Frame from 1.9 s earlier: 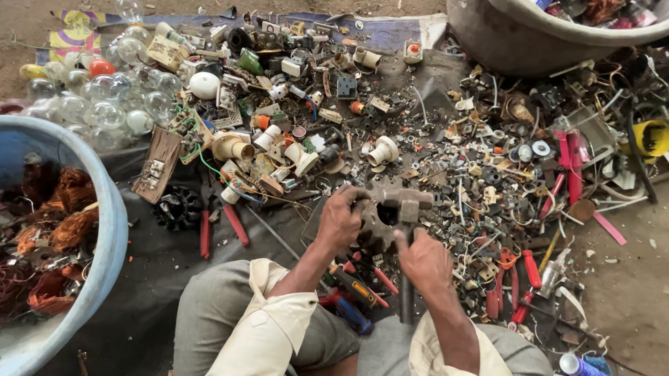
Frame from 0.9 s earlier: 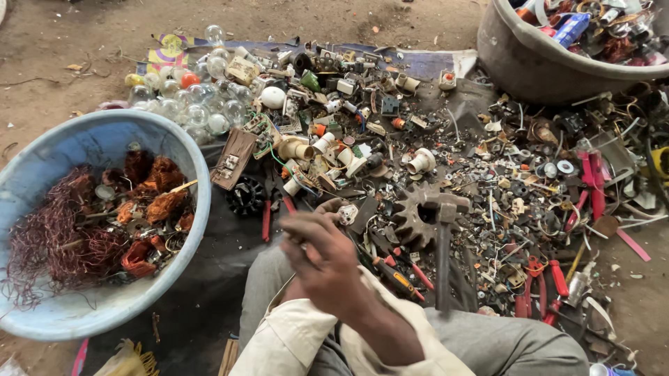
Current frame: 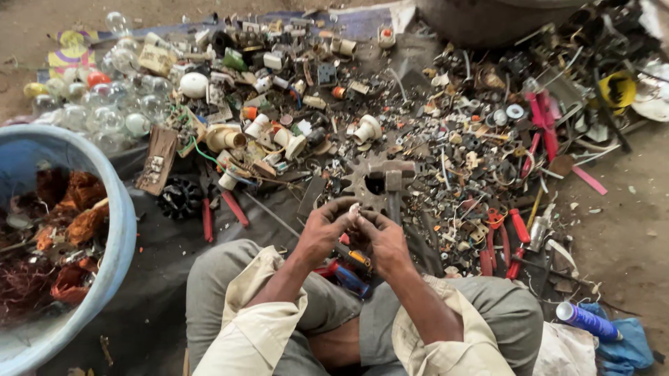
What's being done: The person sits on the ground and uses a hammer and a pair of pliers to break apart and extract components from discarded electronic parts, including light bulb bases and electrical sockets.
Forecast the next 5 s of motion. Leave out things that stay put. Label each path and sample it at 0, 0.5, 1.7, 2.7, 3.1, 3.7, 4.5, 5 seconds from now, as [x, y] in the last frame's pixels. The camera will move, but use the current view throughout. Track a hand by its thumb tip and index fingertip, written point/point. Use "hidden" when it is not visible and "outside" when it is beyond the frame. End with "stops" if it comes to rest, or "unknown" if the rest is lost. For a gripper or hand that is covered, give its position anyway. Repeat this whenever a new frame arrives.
white ceramic socket piece: [353, 213] [310, 187] [310, 190] [327, 187] [327, 187] [330, 194] stops
thin screwdriver with dark green handle: [320, 242] [320, 242] [321, 232] [345, 218] stops
left hand: [353, 213]/[358, 203] [300, 176]/[314, 180] [304, 177]/[310, 180] [318, 178]/[329, 182] [318, 180]/[328, 182] [328, 185]/[333, 185] stops
right hand: [361, 218]/[355, 213] [347, 267]/[349, 249] [314, 252]/[319, 252] [345, 223]/[342, 224] [344, 225]/[347, 216] [349, 220]/[344, 214] [350, 221]/[355, 207] [349, 218]/[354, 213]

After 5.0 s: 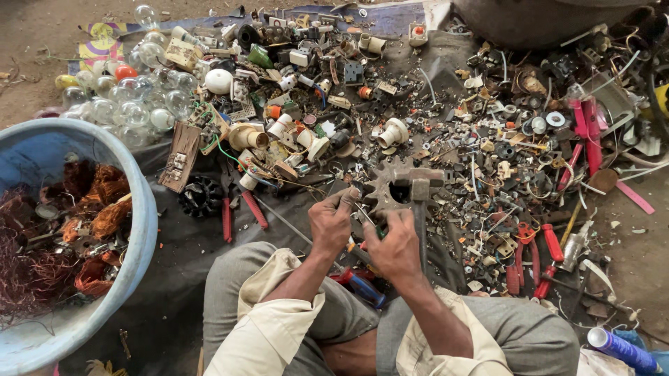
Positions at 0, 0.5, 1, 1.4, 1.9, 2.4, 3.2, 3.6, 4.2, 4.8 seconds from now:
white ceramic socket piece: [354, 198] [355, 199] [354, 198] [353, 197] [355, 195] hidden hidden [354, 200] [373, 203] [368, 207]
thin screwdriver with dark green handle: [371, 222] [373, 223] [373, 222] [374, 224] [369, 239] hidden hidden hidden hidden hidden
left hand: [354, 190]/[352, 187] [356, 190]/[354, 187] [355, 189]/[353, 187] [353, 189]/[352, 187] [356, 190]/[355, 190] [367, 200]/[368, 199] [364, 200]/[360, 208] [350, 186]/[358, 195] [373, 215]/[367, 190] [360, 207]/[354, 187]
right hand: [371, 224]/[377, 218] [370, 224]/[379, 220] [369, 225]/[378, 222] [369, 226]/[378, 216] [375, 221]/[376, 218] [369, 216]/[372, 212] [368, 222]/[367, 214] [379, 216]/[377, 209] [382, 207]/[382, 198] [402, 234]/[421, 223]

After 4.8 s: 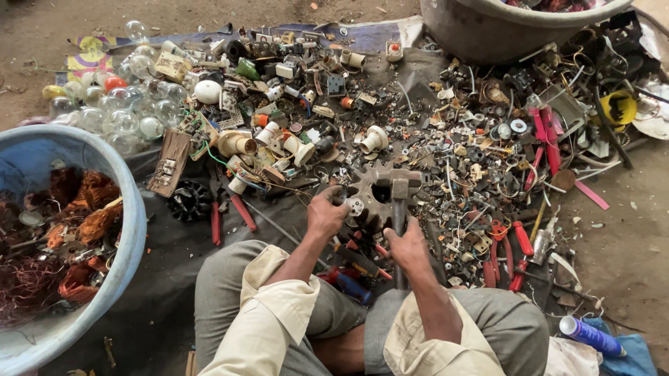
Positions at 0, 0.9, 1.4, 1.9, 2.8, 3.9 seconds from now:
metal hammer: [399, 217] [381, 210] [384, 213] [393, 209] [394, 200] [394, 200]
white ceramic socket piece: [354, 206] [354, 202] [358, 205] [357, 203] [372, 207] [378, 215]
left hand: [346, 206]/[341, 188] [348, 192]/[347, 197] [351, 191]/[348, 199] [351, 193]/[348, 199] [358, 198]/[366, 203] [289, 160]/[290, 156]
right hand: [387, 231]/[404, 221] [394, 245]/[401, 218] [395, 244]/[406, 219] [394, 234]/[408, 212] [378, 216]/[373, 201] [389, 214]/[382, 211]

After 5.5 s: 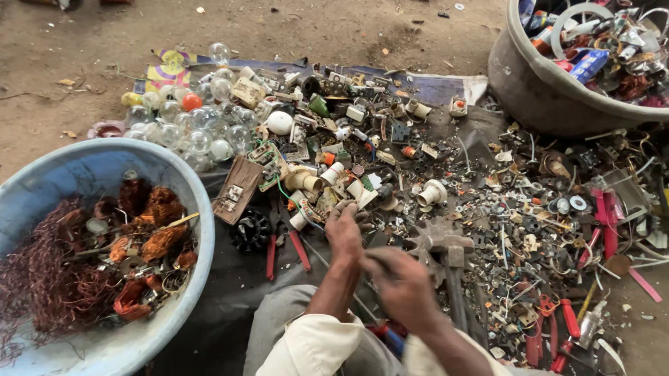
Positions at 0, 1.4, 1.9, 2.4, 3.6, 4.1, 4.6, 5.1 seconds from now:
metal hammer: [456, 284] [456, 284] [456, 284] [456, 284] [450, 279] [479, 262] [477, 272] [450, 264]
small round metal cap with copper strip: hidden hidden [420, 254] [413, 247] [398, 240] [401, 230] [399, 232] [395, 234]
left hand: [351, 200]/[354, 199] [371, 208]/[372, 213] [406, 255]/[411, 247] [406, 253]/[407, 236] [387, 247]/[385, 228] [395, 243]/[390, 225] stops
right hand: [370, 266]/[370, 254] [425, 264]/[438, 244] [431, 258]/[427, 249] [424, 264]/[425, 249] [432, 268]/[450, 254] [456, 279]/[472, 257] [454, 286]/[475, 259] [440, 285]/[456, 259]

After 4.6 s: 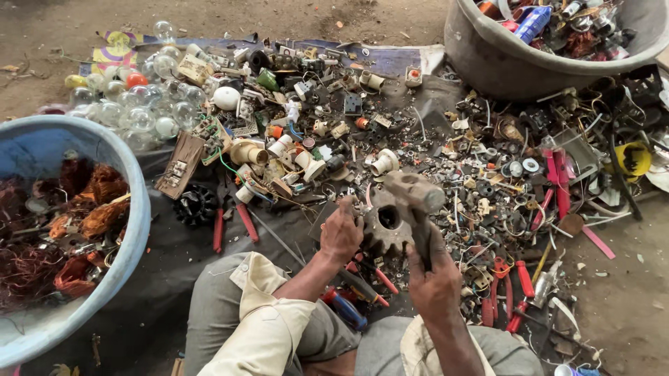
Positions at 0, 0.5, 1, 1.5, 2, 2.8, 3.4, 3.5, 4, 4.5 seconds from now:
metal hammer: [420, 228] [403, 228] [410, 241] [407, 242] [405, 243] [407, 256] [405, 243] [404, 244] [406, 242] [412, 250]
small round metal cap with copper strip: [363, 205] [361, 208] [360, 209] [358, 216] [355, 225] [101, 254] hidden hidden hidden hidden
flat dark gray metal part: hidden hidden hidden hidden hidden hidden hidden hidden [319, 93] [337, 208]
left hand: [361, 219]/[353, 199] [359, 216]/[355, 202] [351, 212]/[356, 205] [362, 209]/[361, 206] [359, 204]/[367, 207] [272, 232]/[273, 222] [334, 139]/[330, 130] [336, 118]/[334, 114] [322, 101]/[321, 111] [328, 210]/[334, 201]
right hand: [407, 248]/[428, 222] [400, 252]/[416, 227] [402, 247]/[405, 240] [397, 247]/[399, 243] [396, 243]/[407, 228] [416, 232]/[411, 224] [396, 249]/[403, 238] [399, 250]/[403, 239] [401, 252]/[404, 244] [377, 264]/[380, 254]

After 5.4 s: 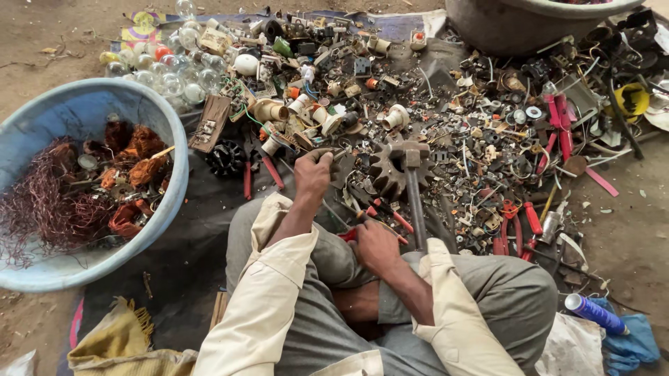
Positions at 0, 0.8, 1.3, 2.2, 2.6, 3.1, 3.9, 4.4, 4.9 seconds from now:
pliers with black and orange-red handles: [383, 213] [372, 211] [371, 204] [373, 186] [371, 190] [363, 194] [369, 188] [383, 187] [368, 183]
flat dark gray metal part: [340, 166] [340, 164] [341, 163] [348, 155] [350, 152] [346, 153] [350, 160] [383, 158] [363, 152]
left hand: [330, 151]/[334, 151] [332, 152]/[335, 149] [328, 149]/[328, 147] [350, 148]/[352, 139] [353, 142]/[352, 141] [337, 139]/[346, 150] [345, 147]/[350, 149] [346, 164]/[347, 161] [355, 146]/[364, 139]
right hand: [351, 240]/[358, 229] [377, 216]/[385, 218] [376, 210]/[382, 220] [370, 214]/[364, 192] [367, 216]/[361, 202] [364, 217]/[363, 201] [361, 213]/[362, 197] [379, 216]/[377, 183] [379, 222]/[370, 201]

